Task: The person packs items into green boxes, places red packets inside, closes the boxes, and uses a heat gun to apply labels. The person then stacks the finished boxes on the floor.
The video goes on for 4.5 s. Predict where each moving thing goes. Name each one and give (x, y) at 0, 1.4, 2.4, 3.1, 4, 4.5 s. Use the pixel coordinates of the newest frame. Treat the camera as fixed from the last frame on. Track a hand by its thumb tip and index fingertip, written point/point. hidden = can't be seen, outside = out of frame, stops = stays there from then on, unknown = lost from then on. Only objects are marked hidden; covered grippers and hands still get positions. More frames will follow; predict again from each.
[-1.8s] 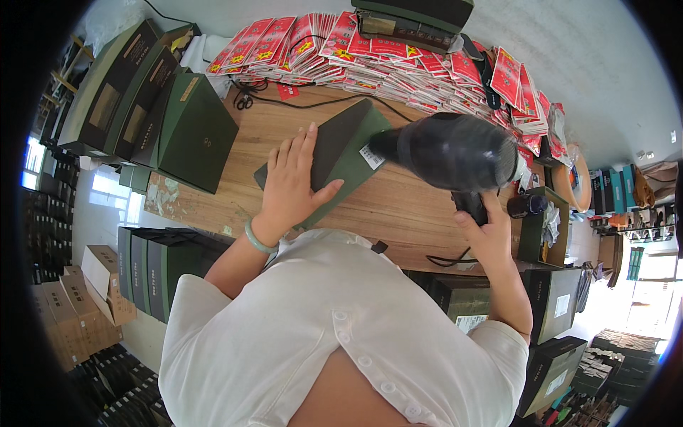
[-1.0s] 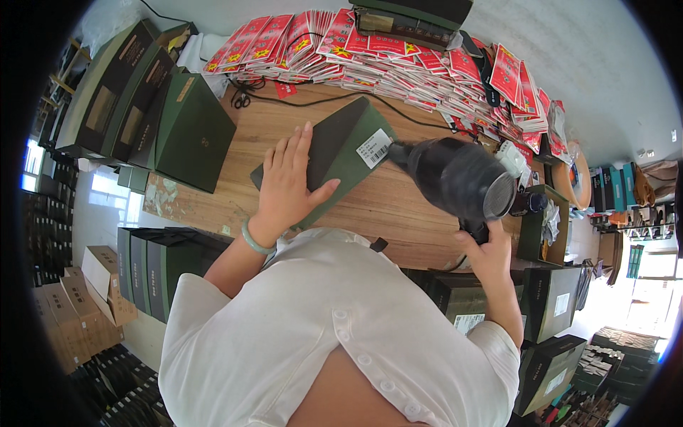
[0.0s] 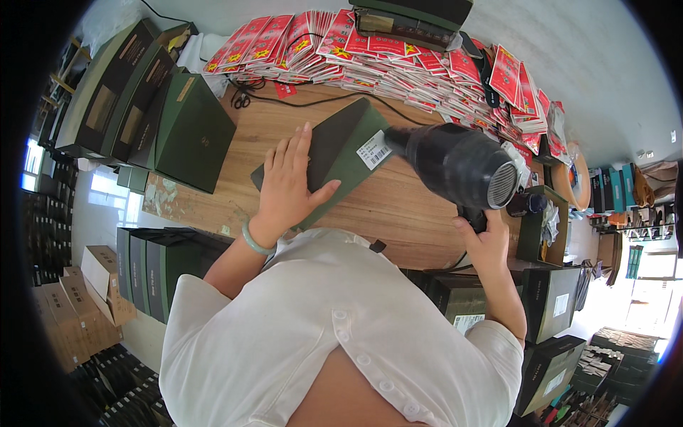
black hair dryer: (459, 165) (468, 162) (471, 146) (470, 189) stops
green and black shoe box: (330, 158) (329, 158) (331, 157) (328, 148) (338, 192) (337, 193)
left hand: (335, 182)/(305, 126) (336, 183)/(307, 126) (333, 183)/(307, 131) (330, 203)/(323, 139) (328, 244)/(349, 188) (328, 241)/(348, 188)
right hand: (453, 221)/(473, 191) (460, 219)/(482, 193) (459, 194)/(477, 179) (469, 194)/(456, 201) (410, 191)/(404, 165) (409, 191)/(399, 165)

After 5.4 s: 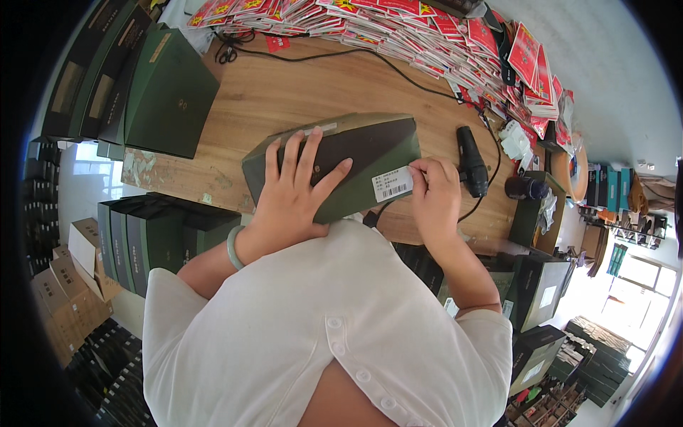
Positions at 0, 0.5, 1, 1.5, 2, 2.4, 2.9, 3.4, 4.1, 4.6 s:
green and black shoe box: (335, 167) (334, 167) (334, 168) (335, 168) (337, 164) (339, 163) (364, 123) (388, 80) stops
green and black shoe box: (165, 95) (165, 95) (165, 95) (165, 95) (165, 95) (165, 95) (165, 95) (165, 95) (187, 108) (225, 148)
white barcode label: (392, 184) (392, 186) (391, 187) (393, 196) (399, 200) (404, 197) (453, 201) (420, 203) (282, 146) (258, 157)
right hand: (416, 171)/(417, 166) (416, 182)/(419, 171) (413, 185)/(414, 182) (419, 200)/(420, 198) (421, 199)/(418, 199) (422, 191)/(423, 195) (449, 193)/(463, 180) (418, 203)/(442, 188) (285, 150)/(306, 131) (263, 157)/(280, 138)

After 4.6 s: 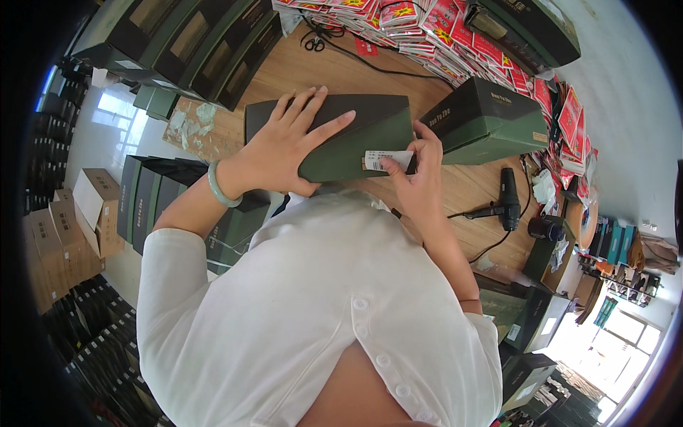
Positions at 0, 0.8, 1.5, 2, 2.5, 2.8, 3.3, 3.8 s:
left hand: (313, 178)/(354, 116) (330, 187)/(377, 164) (362, 191)/(407, 164) (328, 190)/(368, 167) (336, 183)/(360, 127) (336, 185)/(359, 124) (318, 150)/(303, 95) (310, 125)/(288, 87)
right hand: (384, 161)/(410, 149) (388, 158)/(405, 146) (407, 137)/(408, 139) (400, 147)/(410, 132) (349, 192)/(364, 141) (371, 178)/(398, 134) (320, 127)/(345, 72) (348, 104)/(370, 64)

